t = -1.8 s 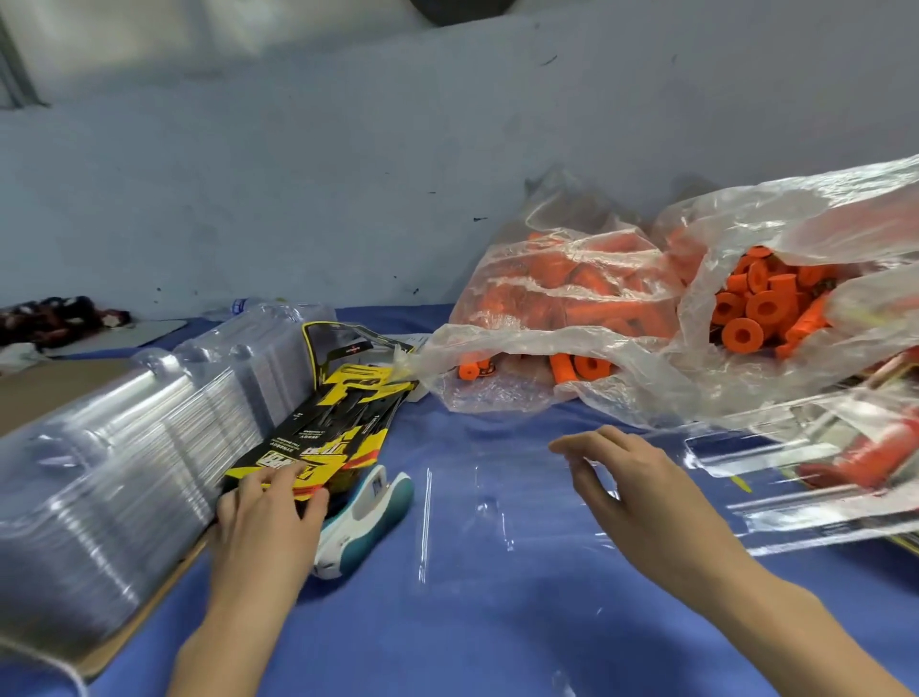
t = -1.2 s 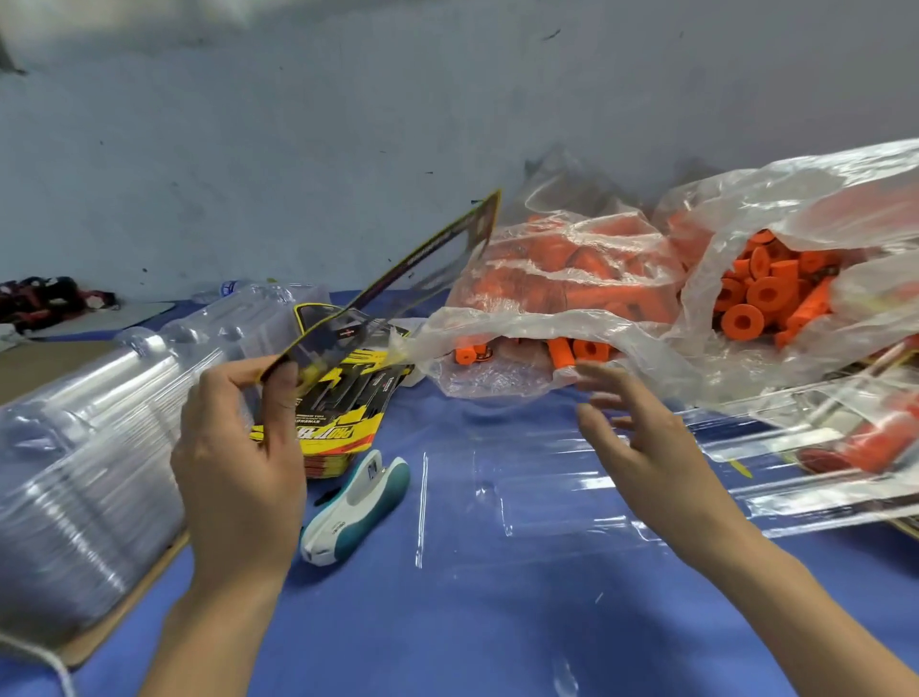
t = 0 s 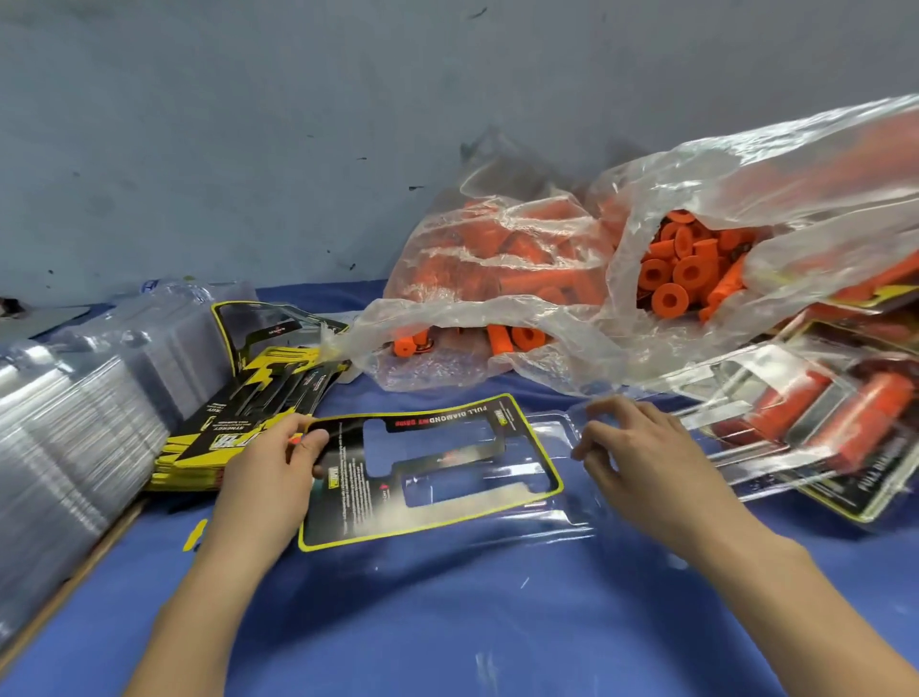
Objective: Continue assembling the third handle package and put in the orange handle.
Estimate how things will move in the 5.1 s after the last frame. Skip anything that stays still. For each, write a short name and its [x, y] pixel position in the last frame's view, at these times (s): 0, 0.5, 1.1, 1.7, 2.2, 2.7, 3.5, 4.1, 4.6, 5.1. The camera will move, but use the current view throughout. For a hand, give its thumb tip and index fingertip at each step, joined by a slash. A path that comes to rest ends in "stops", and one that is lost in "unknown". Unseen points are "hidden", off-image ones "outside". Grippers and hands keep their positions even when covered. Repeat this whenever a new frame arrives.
black and yellow insert card: [428, 471] [440, 488] [480, 491] [487, 497] [476, 498] [479, 497] [459, 493] [458, 505] stops
left hand: [321, 429]/[323, 447] [337, 436]/[339, 450] [372, 443]/[367, 464] [425, 454]/[423, 441] [569, 477]/[576, 445] [566, 484]/[583, 454] [558, 481]/[572, 456] [594, 543]/[592, 497] [595, 541]/[590, 490] [544, 461]/[542, 442]
right hand: [589, 460]/[582, 465] [616, 460]/[591, 478] [598, 455]/[575, 458] [587, 450]/[569, 450] [615, 436]/[588, 421] [655, 485]/[651, 487] [590, 476]/[609, 446] [587, 502]/[627, 437] [589, 500]/[624, 451] [612, 501]/[600, 456]

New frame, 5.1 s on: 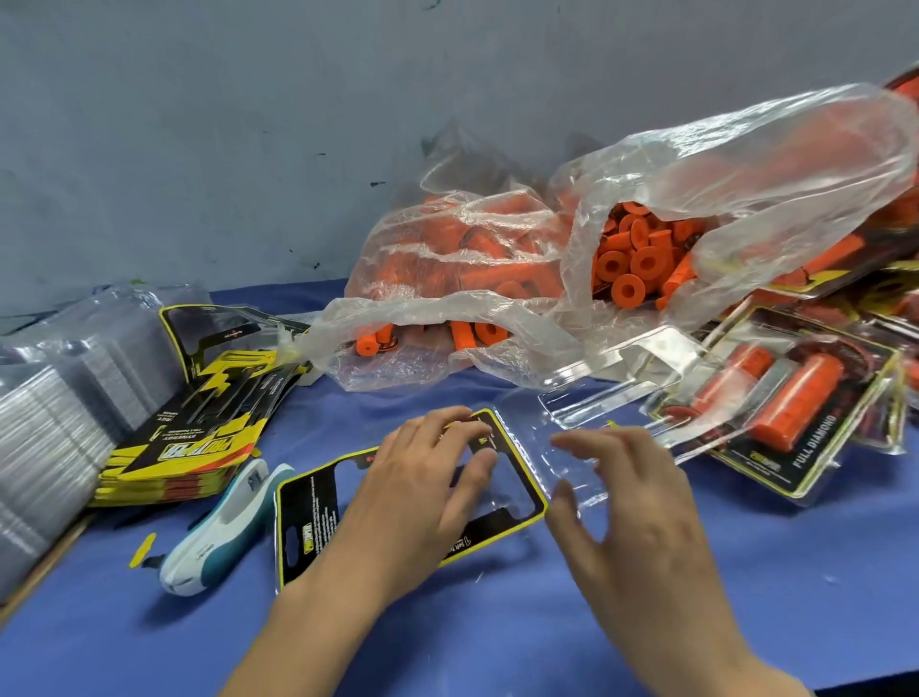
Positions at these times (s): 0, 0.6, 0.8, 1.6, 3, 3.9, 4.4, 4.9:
clear plastic clamshell package: [538, 457] [528, 457] [530, 458] [530, 464] [513, 469] stops
left hand: [491, 454]/[493, 434] [489, 418]/[492, 423] [491, 422]/[493, 426] [493, 421]/[488, 435] [260, 509]/[289, 493] [282, 513]/[293, 481] [286, 506]/[299, 483] [287, 500]/[303, 481]
right hand: [553, 490]/[542, 446] [536, 549]/[536, 521] [538, 544]/[546, 523] [553, 558]/[557, 529] [317, 649]/[319, 590] stops

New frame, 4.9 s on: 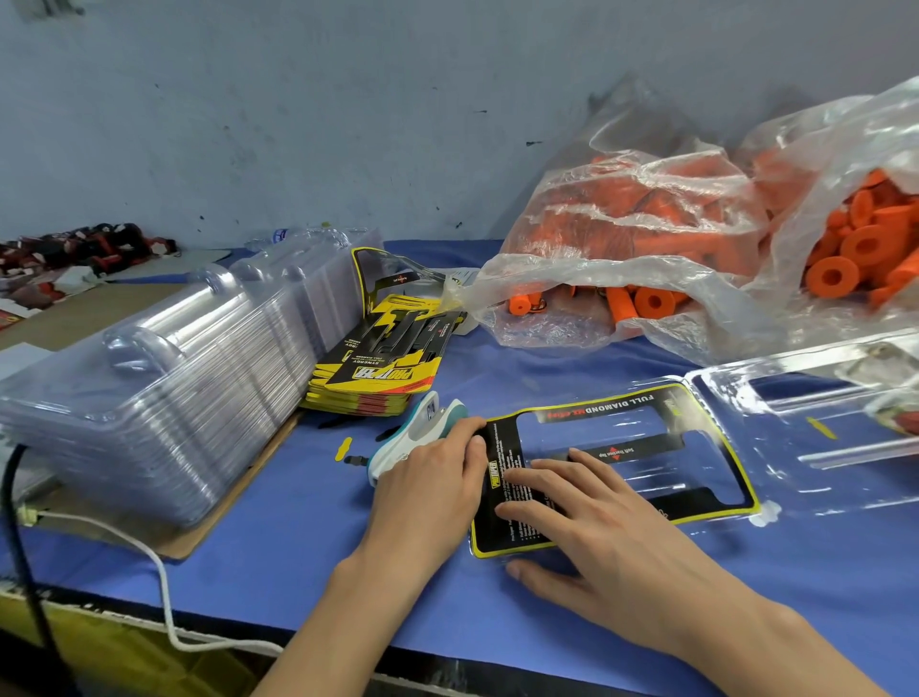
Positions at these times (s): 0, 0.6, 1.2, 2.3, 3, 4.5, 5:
black and yellow insert card: [606, 464] [605, 463] [595, 466] stops
left hand: [477, 431]/[485, 418] [455, 430]/[464, 416] [472, 440]/[474, 421] [481, 465]/[482, 427] [464, 415]/[466, 397] [575, 330]/[574, 322] [538, 310]/[533, 301]
right hand: [514, 564]/[504, 516] [508, 559]/[501, 504] [694, 397]/[676, 383] [722, 435]/[671, 391] [798, 425]/[742, 440] [753, 336]/[708, 333] [749, 323]/[711, 322]

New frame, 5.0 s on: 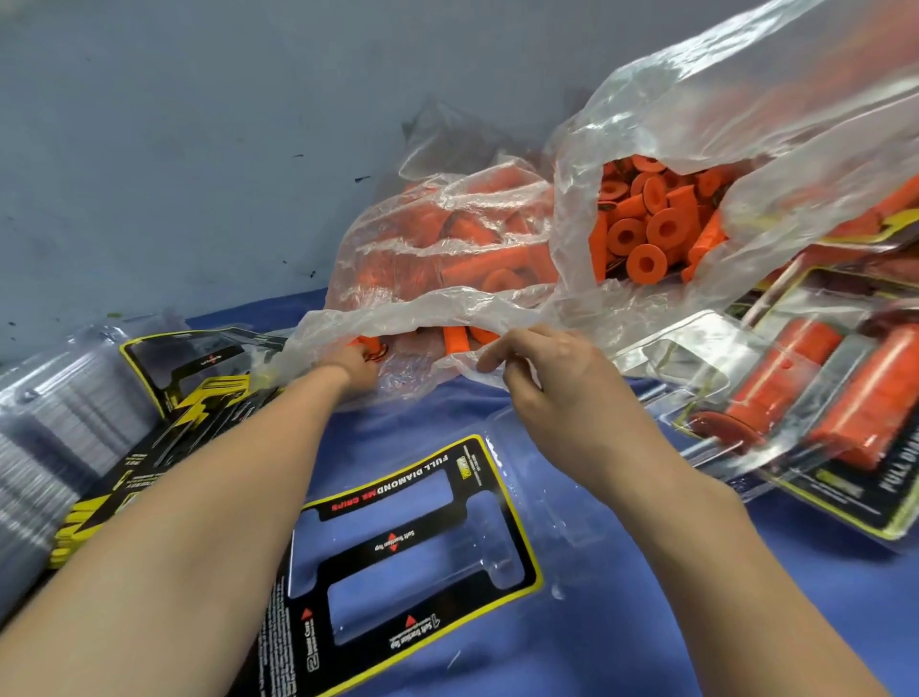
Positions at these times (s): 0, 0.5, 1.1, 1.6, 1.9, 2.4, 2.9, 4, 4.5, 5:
clear plastic clamshell package: [531, 496] [531, 496] [531, 496] [531, 496] [531, 496] [536, 487] [549, 490] [557, 483] [567, 497] [567, 497]
orange handle grip: [368, 346] [336, 329] [299, 441] [304, 329] [252, 367] [349, 458] [382, 497] [394, 506] stops
left hand: [369, 362]/[368, 350] [319, 338]/[312, 334] [255, 439]/[256, 429] [215, 371]/[293, 362] [271, 427]/[306, 406] [321, 496]/[325, 450] [354, 518]/[357, 474] [336, 496]/[360, 473] [214, 449]/[235, 417] [290, 410]/[311, 383]
right hand: [514, 356]/[483, 361] [490, 362]/[458, 340] [322, 429]/[315, 431] [313, 420]/[310, 413] [280, 483]/[293, 484] [481, 439]/[465, 433] [478, 464]/[465, 465] [478, 473]/[472, 469] [478, 432]/[445, 442] [515, 340]/[490, 325]

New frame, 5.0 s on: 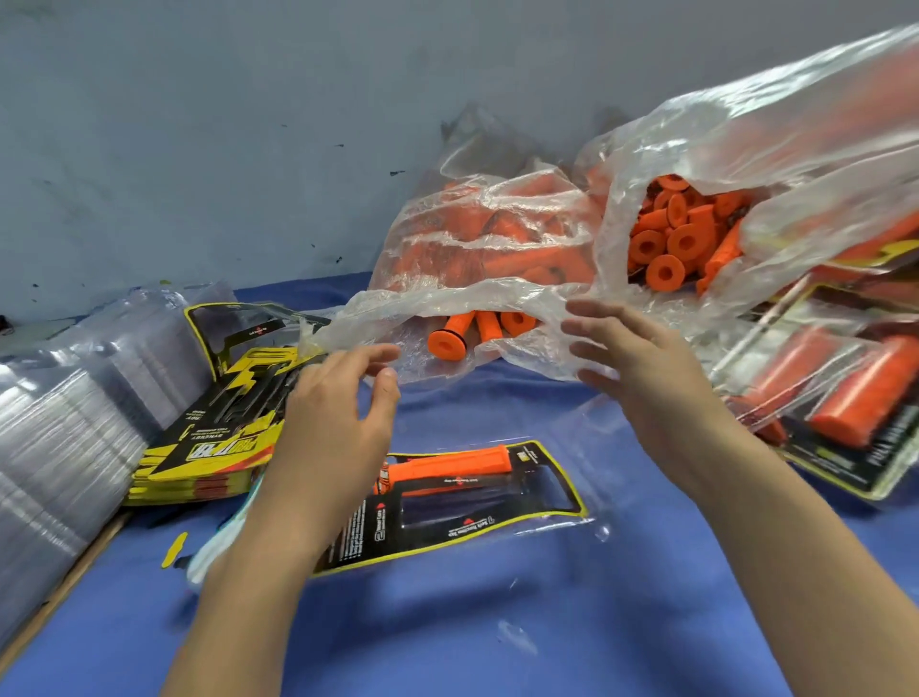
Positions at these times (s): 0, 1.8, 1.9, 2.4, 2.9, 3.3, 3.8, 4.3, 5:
orange handle grip: hidden hidden hidden [703, 235] [480, 325] [437, 337] [442, 348] [452, 347] [492, 471]
left hand: [389, 368]/[403, 347] [682, 247]/[666, 237] [669, 220]/[664, 205] [640, 171]/[682, 158] [487, 309]/[474, 256] [454, 353]/[450, 318] [454, 368]/[454, 326] [448, 369]/[451, 313] [504, 473]/[506, 440]
right hand: [580, 323]/[562, 309] [774, 295]/[765, 280] [771, 294]/[764, 279] [746, 247]/[747, 219] [492, 318]/[507, 294] [455, 342]/[473, 320] [460, 356]/[483, 338] [473, 367]/[509, 343] [539, 441]/[522, 419]

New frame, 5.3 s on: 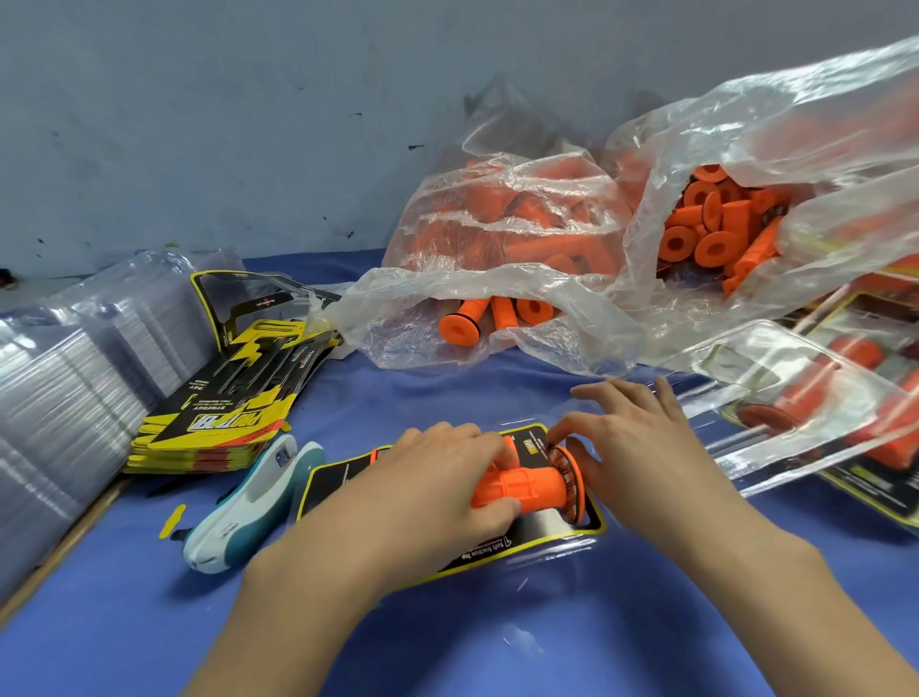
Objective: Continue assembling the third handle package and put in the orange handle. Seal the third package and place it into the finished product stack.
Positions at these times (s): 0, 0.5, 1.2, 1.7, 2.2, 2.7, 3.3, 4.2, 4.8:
clear plastic clamshell package: [600, 467] [594, 469] [582, 460] [575, 466] [473, 487] [474, 480] [469, 473] [473, 475] [513, 465]
black and yellow insert card: [452, 500] [452, 500] [452, 500] [452, 500] [468, 492] [467, 488] [466, 480] [470, 481] [510, 472]
orange handle grip: [459, 454] [459, 454] [459, 454] [459, 454] [478, 448] [476, 447] [474, 442] [483, 439] [516, 439]
orange handle grip: [510, 490] [495, 511] [495, 511] [495, 511] [512, 501] [512, 502] [513, 495] [521, 489] [563, 489]
left hand: [526, 489]/[524, 457] [397, 378]/[401, 392] [283, 508]/[281, 567] [301, 489]/[305, 528] [325, 480]/[326, 524] [371, 467]/[377, 469] [492, 552]/[490, 552] [519, 544]/[529, 536] [447, 536]/[432, 542]
right hand: [557, 434]/[538, 426] [561, 429]/[544, 412] [674, 451]/[668, 400] [668, 436]/[700, 440] [534, 563]/[525, 525] [600, 558]/[545, 525] [628, 532]/[623, 498] [582, 526]/[582, 531] [636, 510]/[637, 516]

